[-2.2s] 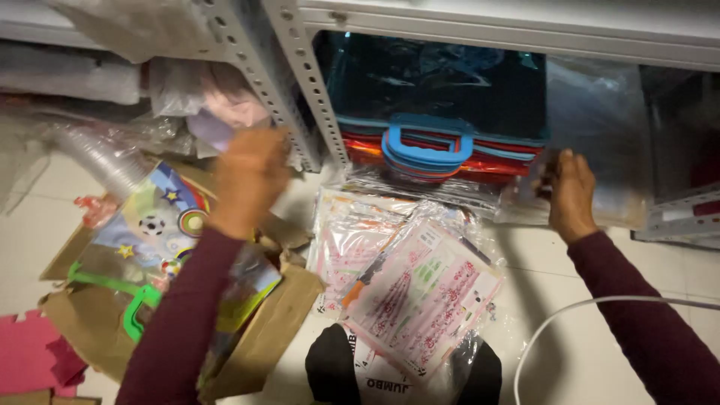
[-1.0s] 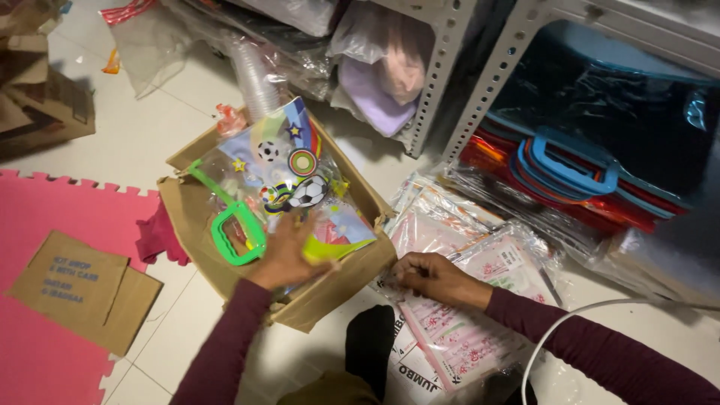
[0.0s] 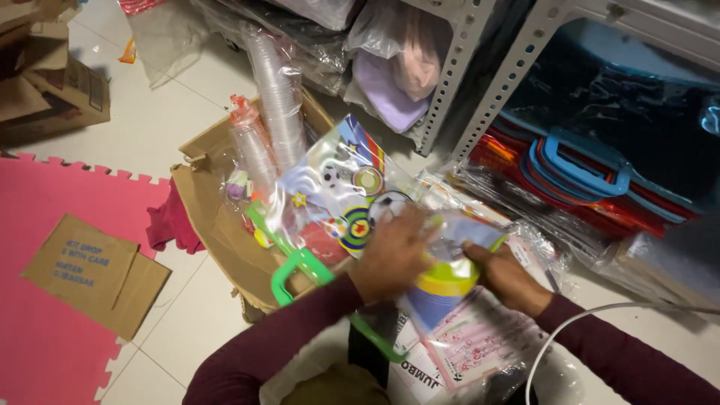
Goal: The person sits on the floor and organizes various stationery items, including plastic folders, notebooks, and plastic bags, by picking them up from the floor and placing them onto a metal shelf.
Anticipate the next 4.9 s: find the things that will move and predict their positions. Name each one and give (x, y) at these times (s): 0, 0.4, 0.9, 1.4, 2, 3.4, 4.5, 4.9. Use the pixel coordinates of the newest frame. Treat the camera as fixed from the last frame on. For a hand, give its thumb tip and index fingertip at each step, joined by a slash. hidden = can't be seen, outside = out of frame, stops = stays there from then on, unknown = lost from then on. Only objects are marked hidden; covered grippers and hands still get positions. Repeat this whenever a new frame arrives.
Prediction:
soccer-print folder with green handle: (358, 231) (406, 230) (419, 219) (519, 244) outside (668, 145) (648, 139) (648, 139)
pink floral packet with printed label: (478, 326) (478, 326) (478, 326) (478, 326) (478, 326) (478, 326) (478, 326) (499, 320)
left hand: (431, 263)/(438, 225) (333, 192)/(317, 169) (318, 170)/(315, 175) (384, 200)/(398, 168) (569, 67)/(567, 51) (583, 42)/(577, 21) (512, 258)/(504, 252) (464, 288)/(465, 267)
right hand: (469, 241)/(457, 249) (503, 240)/(502, 257) (510, 271)/(501, 262) (613, 326)/(621, 299) outside outside (609, 311)/(602, 309) (545, 331)/(565, 316)

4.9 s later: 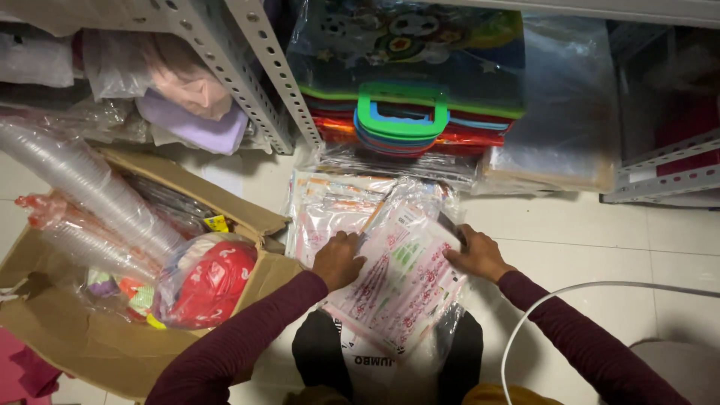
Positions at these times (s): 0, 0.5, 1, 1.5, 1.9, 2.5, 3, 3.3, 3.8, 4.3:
pink floral packet with printed label: (399, 273) (387, 281) (393, 265) (394, 261) (392, 262) (421, 264) (427, 283) (430, 273) (428, 287) (399, 274)
left hand: (363, 262)/(356, 243) (360, 263)/(353, 247) (361, 252)/(353, 259) (351, 257)/(354, 238) (352, 259)/(344, 249) (396, 322)/(402, 293) (439, 362)/(447, 338) (434, 372)/(446, 332) (394, 249)/(372, 246) (382, 255)/(374, 252)
right hand: (446, 254)/(456, 231) (436, 257)/(434, 256) (447, 233)/(446, 236) (445, 231)/(446, 238) (440, 231)/(438, 237) (471, 220)/(478, 214) (468, 244)/(467, 239) (465, 262)/(460, 258) (458, 243)/(447, 242) (463, 253)/(449, 249)

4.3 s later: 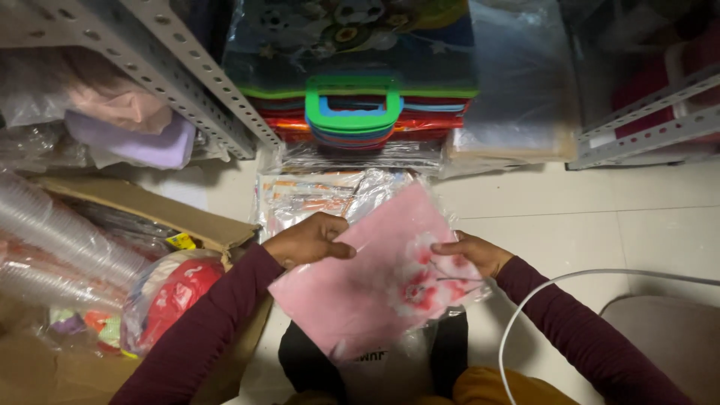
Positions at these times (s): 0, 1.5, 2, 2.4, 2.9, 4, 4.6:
pink floral packet with printed label: (377, 270) (543, 180) (539, 151) (537, 156) (533, 158) (521, 113) (518, 100)
left hand: (355, 253)/(346, 252) (506, 226)/(506, 221) (506, 176)/(512, 171) (481, 186)/(489, 162) (448, 178)/(442, 179) (454, 174)/(456, 139) (457, 167)/(457, 164)
right hand: (442, 239)/(428, 237) (621, 186)/(580, 182) (593, 180)/(578, 167) (580, 180)/(577, 172) (591, 173)/(583, 165) (541, 168)/(575, 152) (558, 133)/(567, 112)

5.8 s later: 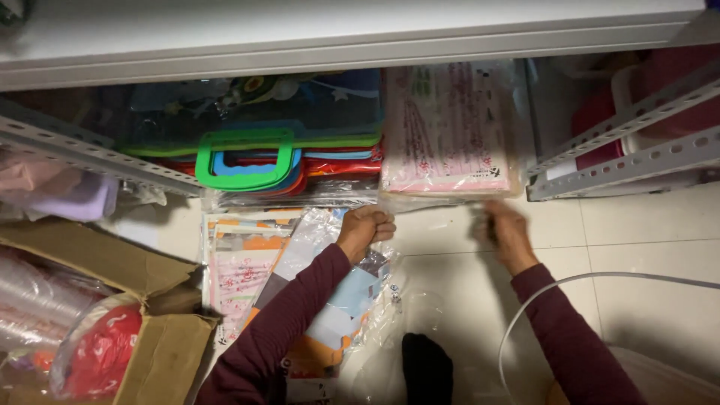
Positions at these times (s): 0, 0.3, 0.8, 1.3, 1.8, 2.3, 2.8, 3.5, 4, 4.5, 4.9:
orange, blue and gray geometric packet: (332, 295) (332, 295) (332, 295) (332, 295) (332, 295) (332, 295) (311, 320) (316, 304) (308, 365) (337, 338) (339, 314)
empty clear plastic wrapper: (380, 304) (380, 304) (380, 304) (380, 304) (380, 304) (380, 304) (382, 298) (405, 255) (421, 245) (430, 234) (430, 234)
left hand: (382, 217)/(387, 216) (383, 214)/(388, 216) (387, 201)/(391, 209) (382, 188)/(392, 196) (382, 197)/(390, 200) (278, 256)/(273, 249) (289, 290)/(279, 284) (296, 298)/(297, 288) (306, 362)/(320, 343) (297, 343)/(311, 329) (290, 335)/(302, 294)
right hand: (485, 201)/(480, 207) (448, 200)/(442, 202) (453, 193)/(451, 196) (453, 191)/(452, 194) (444, 204)/(440, 204) (394, 265)/(392, 257) (383, 271)/(384, 265) (435, 234)/(430, 215) (422, 255)/(416, 261) (405, 295)/(398, 279) (417, 290)/(406, 260)

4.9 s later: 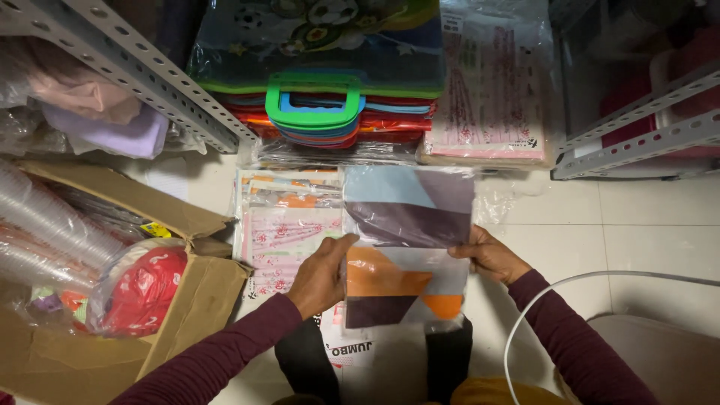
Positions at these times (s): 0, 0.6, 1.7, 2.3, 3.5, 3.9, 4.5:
orange, blue and gray geometric packet: (407, 247) (452, 206) (440, 207) (488, 186) (491, 104) (486, 101) (494, 84)
left hand: (338, 276)/(355, 238) (385, 238)/(381, 198) (380, 236)/(365, 236) (414, 250)/(427, 233) (440, 149)/(435, 148) (436, 146)/(436, 148) (414, 184)/(408, 186)
right hand: (453, 253)/(444, 226) (487, 228)/(485, 198) (486, 220)/(477, 197) (532, 195)/(528, 173) (547, 92)/(551, 79) (548, 93)/(555, 88) (464, 68)/(454, 79)

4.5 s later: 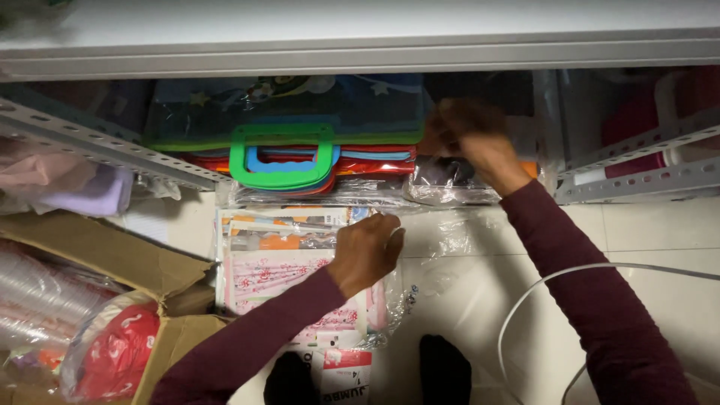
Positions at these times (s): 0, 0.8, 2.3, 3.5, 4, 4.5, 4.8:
pink floral packet with printed label: (295, 290) (295, 290) (296, 297) (334, 323) (343, 298) (359, 302) (354, 307)
left hand: (398, 229)/(392, 230) (307, 194)/(296, 163) outside/(267, 339) (305, 320)/(316, 312) (318, 300)/(326, 282) (316, 267)/(320, 252) (302, 261)/(310, 240)
right hand: (445, 106)/(436, 116) (432, 124)/(428, 121) (366, 274)/(362, 241) (416, 285)/(406, 266) (432, 277)/(425, 259) (417, 251)/(410, 234) (424, 238)/(419, 229)

